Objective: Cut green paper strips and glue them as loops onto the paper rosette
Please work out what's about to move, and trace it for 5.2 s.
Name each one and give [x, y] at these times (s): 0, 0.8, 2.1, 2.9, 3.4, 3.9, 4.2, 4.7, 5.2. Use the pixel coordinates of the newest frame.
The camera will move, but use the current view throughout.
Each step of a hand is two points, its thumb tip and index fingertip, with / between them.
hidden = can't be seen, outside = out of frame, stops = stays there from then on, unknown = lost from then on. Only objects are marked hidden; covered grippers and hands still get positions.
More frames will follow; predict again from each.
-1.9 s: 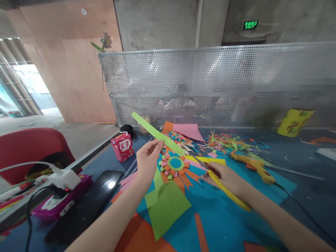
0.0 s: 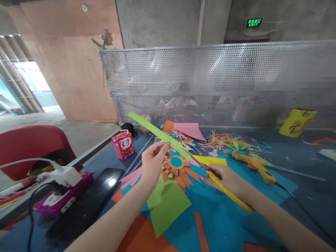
green paper strip: [164, 137] [164, 136] [162, 136] [170, 140] [171, 141] [173, 143] [173, 142] [175, 144] [177, 146]
left hand: [170, 144]/[170, 145] [169, 143]/[169, 145] [169, 144]/[169, 145] [172, 145]/[171, 147] [175, 147]/[174, 149] [177, 148]/[176, 151] [178, 148]/[177, 152] [180, 150]/[179, 154] [182, 152]/[181, 155]
right hand: [199, 176]/[204, 179] [200, 177]/[205, 178] [199, 177]/[204, 181] [199, 176]/[211, 183] [199, 176]/[206, 180] [198, 176]/[206, 181] [198, 176]/[201, 180] [198, 177]/[205, 181] [198, 178]/[197, 174]

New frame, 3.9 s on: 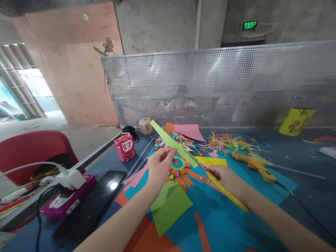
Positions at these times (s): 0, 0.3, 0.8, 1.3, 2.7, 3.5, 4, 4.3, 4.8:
green paper strip: [173, 144] [173, 144] [175, 145] [178, 147] [173, 143] [176, 146] [185, 153] stops
left hand: [178, 149]/[177, 153] [178, 149]/[177, 153] [180, 151]/[180, 155] [182, 153]/[181, 156] [179, 151]/[178, 154] [181, 152]/[180, 155] [182, 152]/[181, 156] [185, 154]/[183, 158] [180, 150]/[178, 154]
right hand: [199, 176]/[206, 181] [199, 176]/[202, 180] [199, 177]/[206, 182] [199, 178]/[198, 175] [200, 180]/[202, 180] [198, 178]/[203, 180] unknown

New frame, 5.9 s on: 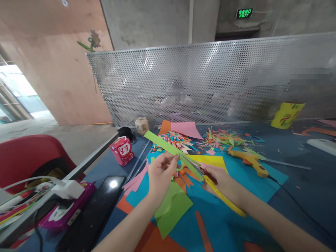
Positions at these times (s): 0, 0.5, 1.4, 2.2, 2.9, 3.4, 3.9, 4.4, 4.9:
green paper strip: [175, 152] [178, 154] [177, 153] [178, 154] [180, 155] [178, 154] [178, 154] [180, 156] [183, 159]
left hand: [179, 157]/[177, 161] [180, 157]/[177, 162] [180, 157]/[178, 162] [184, 158]/[180, 164] [186, 160]/[182, 167] [180, 157]/[178, 168] [181, 157]/[179, 169] [184, 159]/[183, 171] [188, 162]/[187, 174]
right hand: [201, 184]/[201, 181] [202, 185]/[204, 183] [200, 182]/[201, 183] [198, 181]/[199, 181] [200, 181]/[200, 182] [198, 183]/[198, 180] [197, 181]/[200, 182] [197, 181]/[198, 182] [196, 183]/[194, 180]

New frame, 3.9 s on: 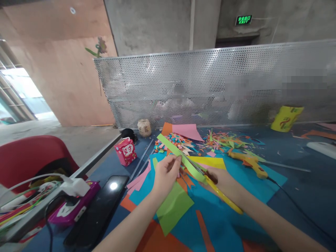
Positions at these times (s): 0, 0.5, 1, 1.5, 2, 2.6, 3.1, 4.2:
green paper strip: [180, 155] [182, 156] [184, 159] [187, 161] [189, 162] [192, 163] [193, 163] [178, 159]
yellow-handled scissors: [208, 180] [208, 180] [208, 179] [208, 180] [208, 180] [209, 179] [209, 178] [220, 166]
left hand: [183, 157]/[181, 169] [186, 159]/[185, 171] [189, 162]/[189, 174] [193, 165]/[191, 178] [196, 168]/[194, 181] [196, 178]/[201, 188] [197, 180]/[201, 188] [175, 154]/[175, 160]
right hand: [199, 181]/[201, 183] [198, 181]/[199, 182] [197, 182]/[195, 180] [198, 181]/[197, 181] [197, 180]/[198, 183] [194, 180]/[197, 183] [195, 181]/[200, 184] [208, 161]/[215, 163]

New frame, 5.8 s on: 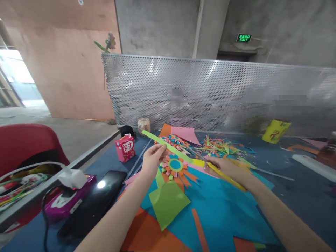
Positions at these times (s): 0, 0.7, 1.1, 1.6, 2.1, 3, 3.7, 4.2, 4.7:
yellow-handled scissors: [210, 165] [212, 172] [214, 175] stops

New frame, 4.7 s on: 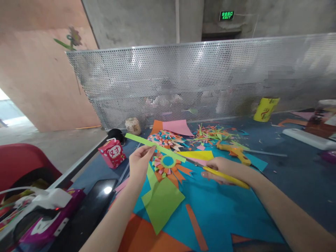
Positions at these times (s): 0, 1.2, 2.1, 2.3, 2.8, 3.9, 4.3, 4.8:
green paper strip: [156, 146] [161, 148] [162, 150] [163, 150] [166, 151] stops
left hand: [158, 146]/[154, 148] [160, 147]/[158, 150] [162, 148]/[160, 152] [163, 148]/[160, 151] [163, 149]/[162, 152] [167, 150]/[163, 154] stops
right hand: [200, 173]/[210, 178] [198, 174]/[208, 178] [195, 174]/[208, 177] [196, 175]/[207, 177] [194, 175]/[202, 178] [193, 174]/[200, 178] [192, 175]/[204, 178] [192, 173]/[203, 178]

